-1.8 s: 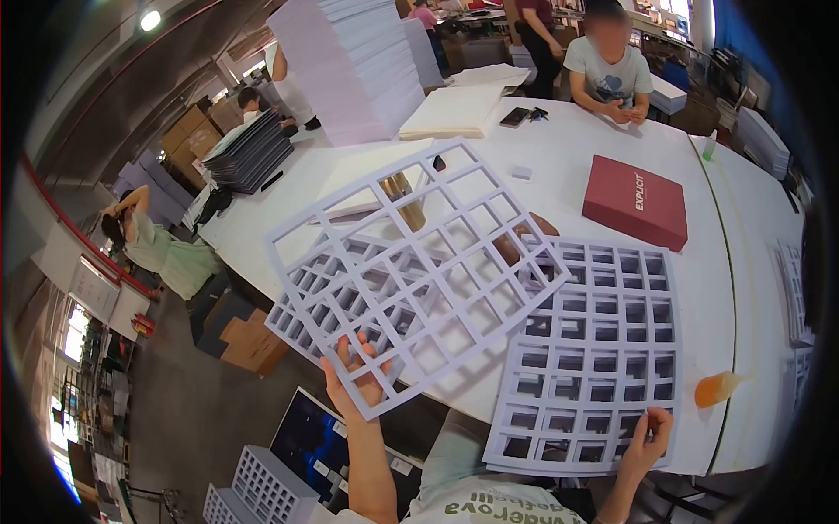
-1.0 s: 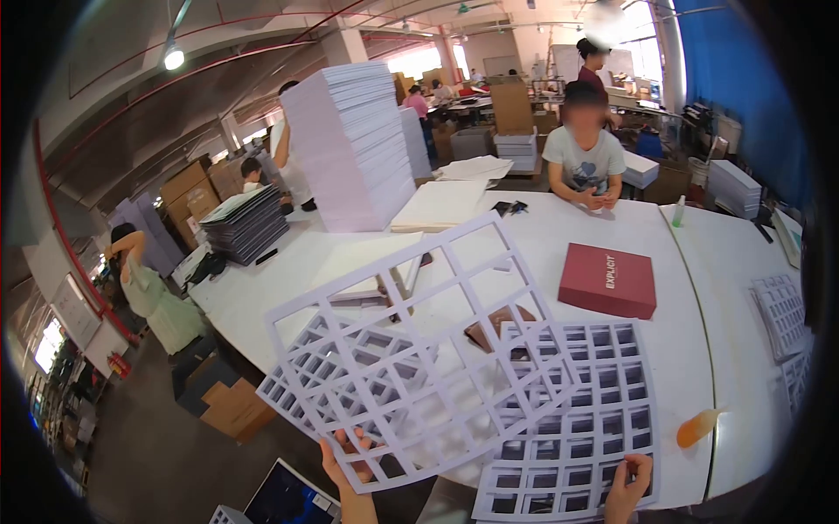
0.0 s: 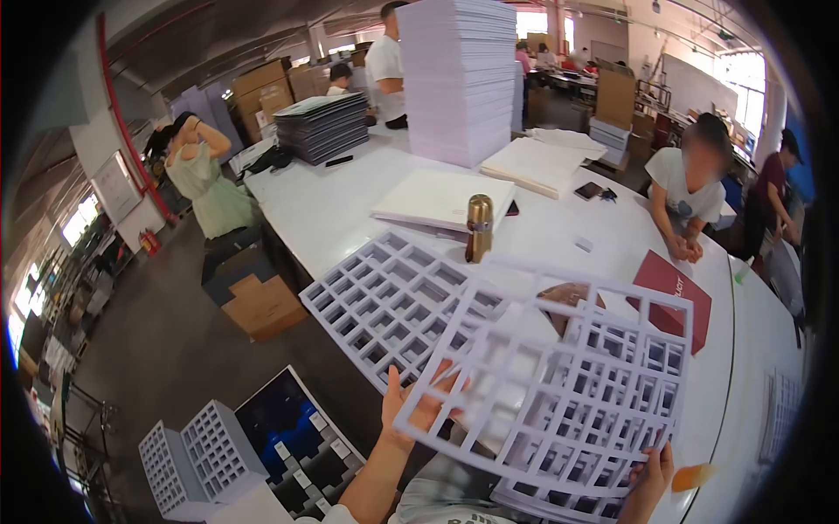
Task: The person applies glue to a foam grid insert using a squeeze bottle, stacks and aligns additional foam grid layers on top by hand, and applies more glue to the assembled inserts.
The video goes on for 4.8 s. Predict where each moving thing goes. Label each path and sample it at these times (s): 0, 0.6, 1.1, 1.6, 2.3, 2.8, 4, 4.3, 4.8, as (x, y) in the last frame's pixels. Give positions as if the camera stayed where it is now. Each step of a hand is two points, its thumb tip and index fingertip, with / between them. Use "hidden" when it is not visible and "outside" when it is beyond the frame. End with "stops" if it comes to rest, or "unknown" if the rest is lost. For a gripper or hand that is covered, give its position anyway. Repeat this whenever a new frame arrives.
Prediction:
white foam grid sheet: (553, 380) (470, 328) (395, 294) (404, 300) stops
white foam grid sheet: (600, 419) (600, 419) (600, 419) (601, 426) (636, 405) (487, 269) (522, 350) (515, 356) (508, 351)
left hand: (390, 368)/(448, 366) (389, 375)/(376, 354) (326, 312)/(315, 310) outside/(611, 504) (614, 500)/(638, 465) (357, 294)/(382, 270) (379, 343)/(400, 326) (379, 348)/(401, 331) (373, 347)/(391, 332)
right hand: (655, 448)/(657, 436) (552, 420)/(560, 405) (641, 498)/(656, 490) outside outside outside/(658, 523) (646, 441)/(649, 426) (634, 441)/(637, 424) (635, 443)/(635, 432)

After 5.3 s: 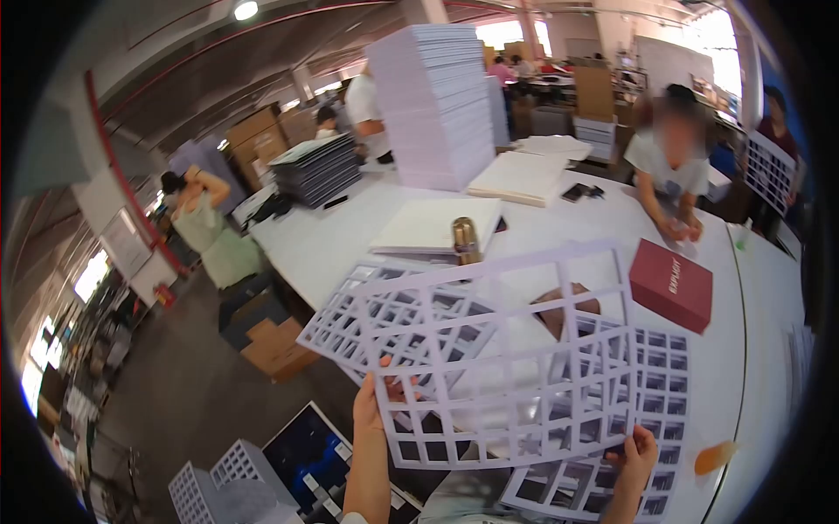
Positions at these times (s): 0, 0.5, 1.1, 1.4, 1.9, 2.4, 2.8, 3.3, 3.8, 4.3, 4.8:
white foam grid sheet: (509, 360) (500, 364) (395, 294) (420, 321) stops
stack of white foam grids: (610, 422) (610, 422) (610, 422) (610, 422) (610, 422) (610, 430) (614, 429) (618, 434) (637, 421) (641, 330) (604, 389)
left hand: (363, 373)/(384, 360) (363, 370)/(386, 357) (286, 294)/(282, 285) (369, 366)/(358, 350) outside/(595, 491) (555, 522)/(591, 492) outside/(593, 497) outside/(617, 513) (607, 507)/(625, 474) (580, 444)/(573, 398) (520, 358)/(517, 349)
right hand: (630, 439)/(632, 428) (621, 439)/(624, 427) (459, 379)/(468, 369) (473, 418)/(484, 400) outside/(668, 520) (651, 522)/(654, 518) outside/(652, 518) outside/(650, 523) outside/(644, 519) (632, 521)/(692, 456) (707, 456)/(705, 436)

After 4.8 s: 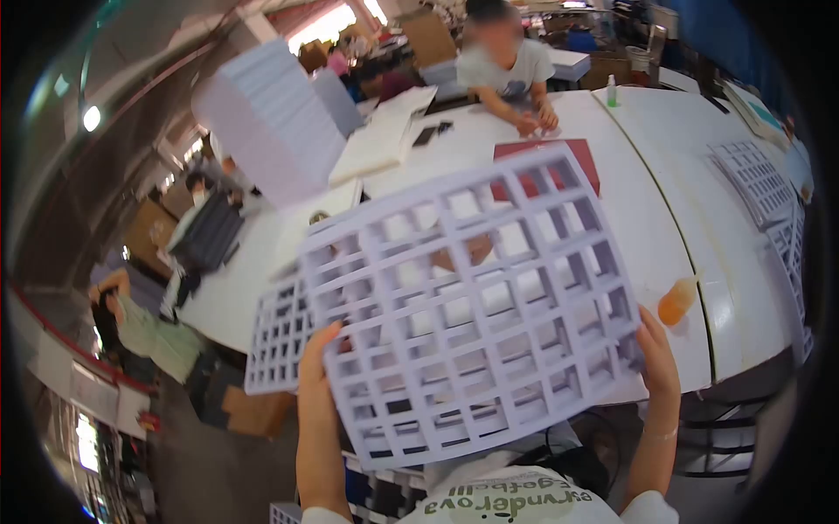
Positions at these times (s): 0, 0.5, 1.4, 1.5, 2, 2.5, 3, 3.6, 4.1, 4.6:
stack of white foam grids: (475, 308) (531, 346) (541, 325) (542, 328) (545, 329) (545, 315) (531, 319) (522, 339) (508, 366) (472, 367)
white foam grid sheet: (475, 305) (525, 336) (543, 317) (544, 322) (546, 323) (543, 310) (572, 215) (723, 251) (578, 299) (468, 359)
left hand: (337, 324)/(344, 315) (421, 309)/(439, 325) (439, 404)/(433, 383) (436, 409)/(428, 382) (431, 411)/(421, 374) (433, 385)/(429, 351) (411, 348)/(408, 333) (453, 399)/(445, 381) (438, 418)/(435, 402) (455, 484)/(463, 462)
right hand: (633, 325)/(623, 304) (637, 383)/(643, 367) (616, 409)/(641, 364) (614, 413)/(640, 365) (627, 417)/(657, 373) (607, 310)/(611, 289) (679, 214)/(674, 197) unknown

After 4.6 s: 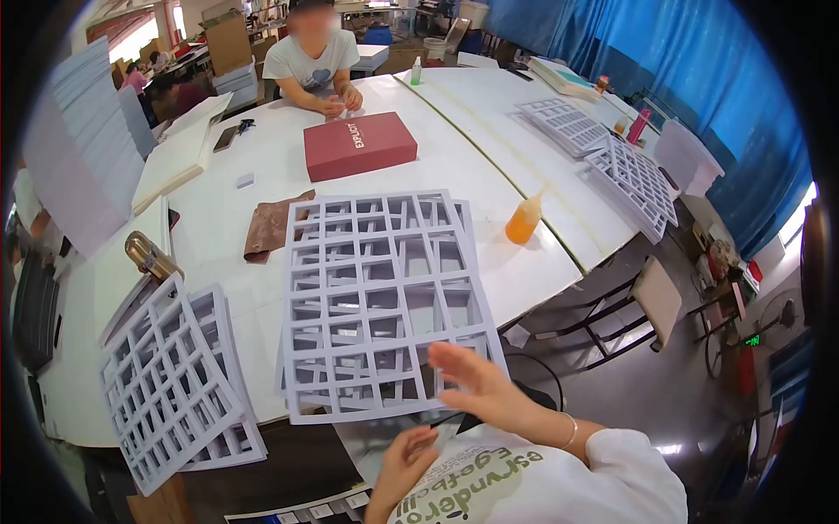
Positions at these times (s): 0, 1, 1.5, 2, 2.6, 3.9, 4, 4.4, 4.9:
stack of white foam grids: (387, 308) (403, 287) (428, 282) (429, 293) (411, 266) (426, 252) (425, 251) (418, 252) (403, 246)
white foam grid sheet: (378, 301) (404, 284) (428, 278) (429, 289) (411, 262) (426, 250) (425, 248) (418, 250) (402, 243)
orange glue squeeze bottle: (524, 220) (524, 220) (524, 220) (524, 220) (524, 220) (532, 181) (530, 180) (509, 177) (494, 192)
left hand: (432, 453)/(419, 430) (283, 342)/(275, 325) (399, 421)/(383, 390) (314, 275)/(294, 265) (301, 354)/(294, 355) (365, 351)/(337, 334) (364, 348)/(337, 331) (365, 350)/(343, 337) (373, 319)/(343, 295)
right hand: (446, 392)/(445, 344) (479, 385)/(491, 347) (553, 285)/(535, 265) (552, 324)/(551, 315) (507, 242)/(500, 246) (536, 175)/(542, 168) (531, 177)/(542, 168) (507, 168)/(520, 161) (496, 175)/(501, 168)

